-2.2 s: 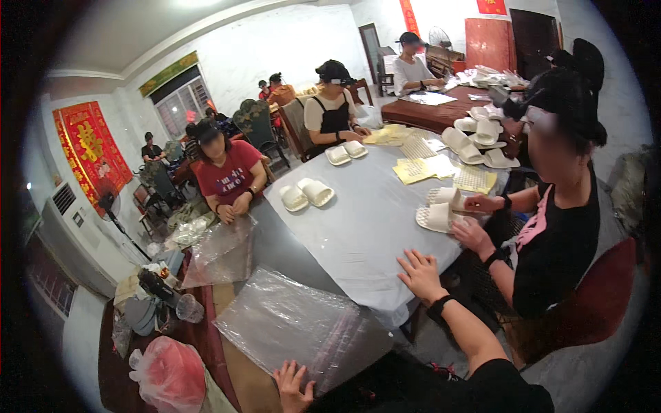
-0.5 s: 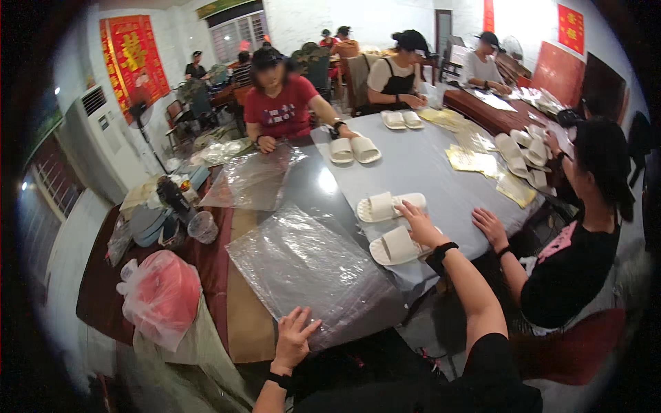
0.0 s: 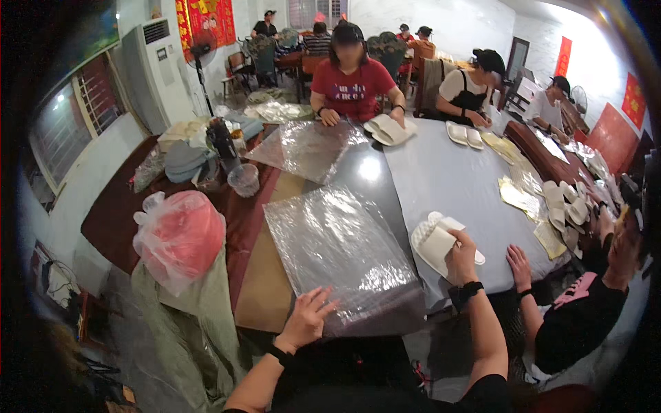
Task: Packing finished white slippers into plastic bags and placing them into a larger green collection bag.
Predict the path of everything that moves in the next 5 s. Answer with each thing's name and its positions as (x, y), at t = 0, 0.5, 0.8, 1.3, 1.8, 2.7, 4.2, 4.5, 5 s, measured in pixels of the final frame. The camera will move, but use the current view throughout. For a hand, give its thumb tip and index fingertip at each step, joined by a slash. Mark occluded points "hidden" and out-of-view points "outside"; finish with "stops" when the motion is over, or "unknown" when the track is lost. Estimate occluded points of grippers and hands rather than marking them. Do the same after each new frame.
pair of white slippers: (439, 243) (450, 248) (455, 255) (392, 321) (382, 320) (366, 287) (337, 255) stops
clear plastic bag: (339, 251) (339, 251) (339, 251) (337, 250) (322, 254) (353, 274) (340, 259) (340, 261) (340, 268)
left hand: (321, 316)/(339, 300) (327, 315)/(347, 296) (329, 314)/(340, 291) (354, 315)/(361, 294) (326, 303)/(330, 284) (380, 345)/(398, 323) (330, 341)/(351, 323) (314, 346)/(341, 327) (311, 333)/(329, 318)
right hand: (449, 243)/(448, 233) (456, 258)/(452, 252) (464, 270)/(462, 257) (408, 334)/(394, 322) (396, 332)/(394, 330) (377, 303)/(375, 289) (348, 309)/(342, 290) (371, 323)/(364, 303) (429, 292)/(415, 272)

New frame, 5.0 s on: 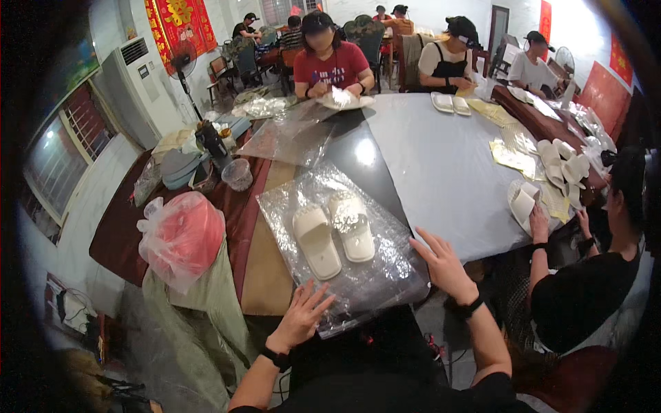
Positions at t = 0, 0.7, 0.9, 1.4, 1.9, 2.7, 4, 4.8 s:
pair of white slippers: (334, 233) (336, 243) (339, 245) (339, 251) (335, 252) (169, 343) (227, 333) (224, 338)
clear plastic bag: (339, 248) (340, 247) (340, 243) (341, 245) (338, 254) (152, 345) (226, 333) (225, 343)
left hand: (318, 316)/(333, 298) (301, 303)/(309, 298) (299, 296)/(308, 290) (303, 296)/(297, 268) (331, 289)/(338, 267) (147, 372)/(149, 361) (250, 332)/(239, 324) (228, 335)/(236, 327)
right hand: (430, 261)/(412, 242) (408, 294)/(394, 282) (404, 278)/(400, 275) (403, 272)/(405, 250) (383, 279)/(373, 261) (411, 249)/(407, 238) (376, 298)/(363, 298) (396, 307)/(384, 299)

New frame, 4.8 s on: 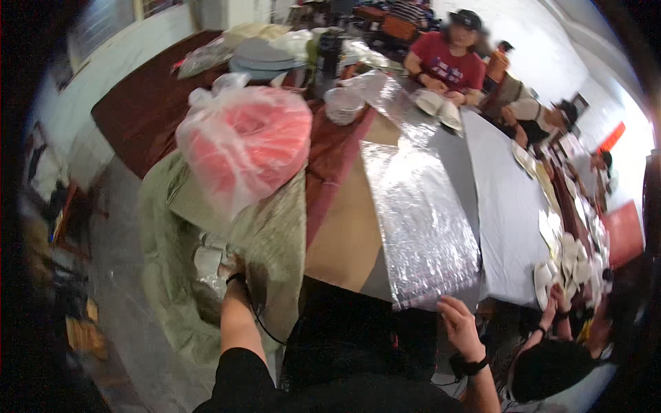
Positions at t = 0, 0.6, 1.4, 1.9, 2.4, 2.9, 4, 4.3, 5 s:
left hand: (219, 265)/(230, 258) (209, 318)/(209, 308) (383, 277)/(397, 260) (381, 286)/(394, 274) (383, 290)/(396, 279) (382, 291)/(394, 278) (398, 292)/(408, 279) stops
right hand: (447, 316)/(441, 305) (424, 281)/(434, 260) (439, 272)/(445, 262) (441, 276)/(445, 266) (442, 278)/(445, 270) (442, 279)/(444, 270) (450, 280)/(451, 271) stops

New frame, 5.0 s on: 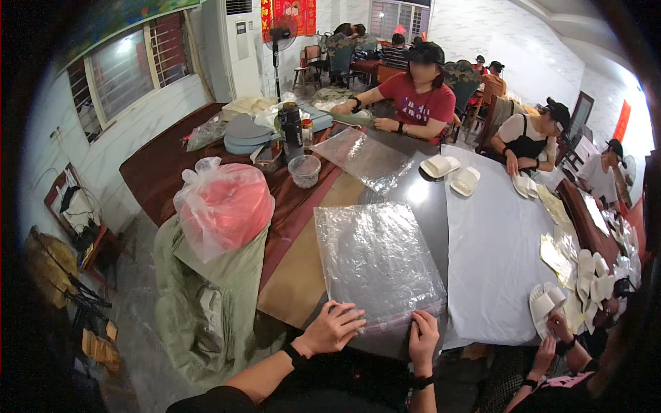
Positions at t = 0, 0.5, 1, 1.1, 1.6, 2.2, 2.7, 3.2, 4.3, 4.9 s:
clear plastic bag: (377, 266) (377, 266) (377, 266) (377, 266) (379, 266) (384, 266) (383, 279) (381, 275) (378, 269) (378, 269)
left hand: (354, 333)/(363, 322) (354, 334)/(362, 323) (357, 335)/(359, 312) (354, 329)/(356, 307) (343, 327)/(366, 320) (361, 324)/(377, 304) (361, 331)/(384, 318) (346, 329)/(358, 311) (342, 327)/(354, 313) (351, 330)/(363, 315)
right hand: (415, 323)/(415, 315) (415, 322)/(415, 314) (401, 326)/(402, 313) (399, 326)/(401, 315) (394, 326)/(401, 307) (407, 329)/(411, 317) (379, 322)/(387, 298) (388, 345)/(387, 329) (482, 310)/(489, 297) (487, 307)/(494, 296)

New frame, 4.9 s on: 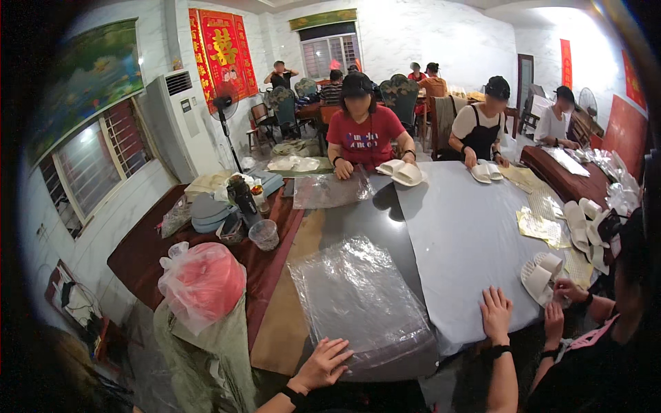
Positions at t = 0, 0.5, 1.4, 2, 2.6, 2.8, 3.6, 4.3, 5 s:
pair of white slippers: (542, 277) (542, 277) (542, 277) (542, 277) (444, 297) (432, 299) (409, 384) (374, 360) (360, 320)
clear plastic bag: (359, 301) (359, 301) (359, 301) (359, 301) (359, 301) (359, 301) (355, 308) (358, 317) (363, 324)
left hand: (346, 368)/(352, 352) (345, 374)/(353, 359) (352, 371)/(357, 356) (350, 372)/(356, 357) (347, 365)/(354, 351) (352, 366)/(357, 352) (361, 365)/(362, 334) (374, 386)/(393, 362) (370, 396)/(385, 373)
right hand: (482, 305)/(486, 292) (485, 312)/(489, 298) (489, 306)/(492, 293) (490, 310)/(494, 301) (467, 297)/(464, 278) (452, 298)/(446, 294) (441, 393)/(435, 382) (393, 368)/(388, 354) (369, 333)/(364, 314)

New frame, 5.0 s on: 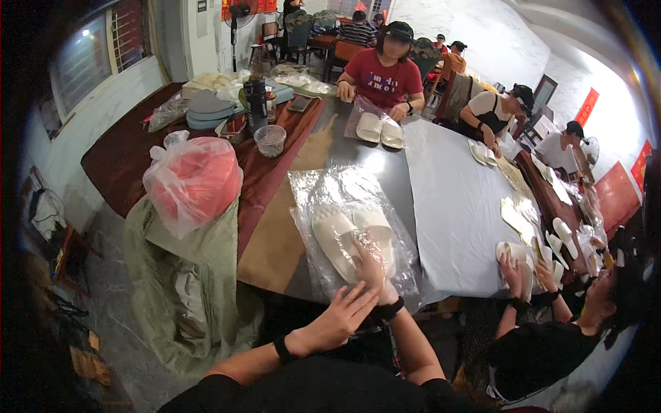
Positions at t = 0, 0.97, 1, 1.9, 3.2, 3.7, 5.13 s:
pair of white slippers: (354, 243) (350, 241) (350, 241) (352, 256) (341, 278) (138, 275) hidden
clear plastic bag: (353, 248) (348, 262) (350, 262) (350, 252) (336, 284) (133, 274) hidden
left hand: (353, 324)/(375, 300) (308, 310)/(332, 300) (307, 310)/(332, 300) (306, 294)/(297, 302) (297, 290)/(306, 273) (132, 312)/(133, 304) (197, 272)/(197, 271)
right hand: (353, 260)/(352, 239) (421, 288)/(415, 276) (422, 285)/(416, 272) (401, 289)/(405, 290) (419, 270)/(413, 281) (419, 269)/(416, 278) (406, 271)/(408, 279)

